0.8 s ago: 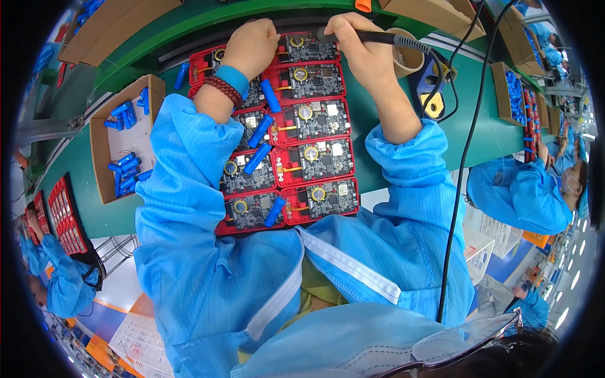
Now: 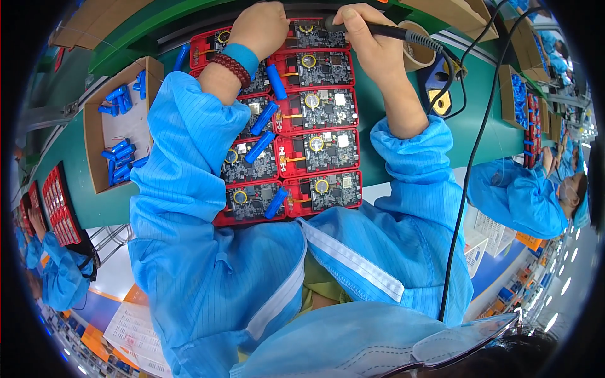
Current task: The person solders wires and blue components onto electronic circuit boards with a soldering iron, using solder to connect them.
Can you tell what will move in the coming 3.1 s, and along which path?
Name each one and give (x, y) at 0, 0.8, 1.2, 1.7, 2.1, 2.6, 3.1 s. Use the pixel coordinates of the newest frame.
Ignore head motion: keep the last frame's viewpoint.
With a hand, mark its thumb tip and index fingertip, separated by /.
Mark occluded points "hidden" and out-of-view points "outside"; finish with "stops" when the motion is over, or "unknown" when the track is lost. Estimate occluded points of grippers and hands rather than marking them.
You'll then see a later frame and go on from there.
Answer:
black soldering iron: (378, 29) (377, 29) (376, 29) (425, 60) (510, 159) (480, 99) (471, 96)
left hand: (284, 19)/(275, 22) (286, 18)/(280, 20) (285, 16)/(280, 21) (285, 19)/(280, 22) (273, 21)/(271, 23) (181, 188)/(182, 164) (228, 222)/(232, 205)

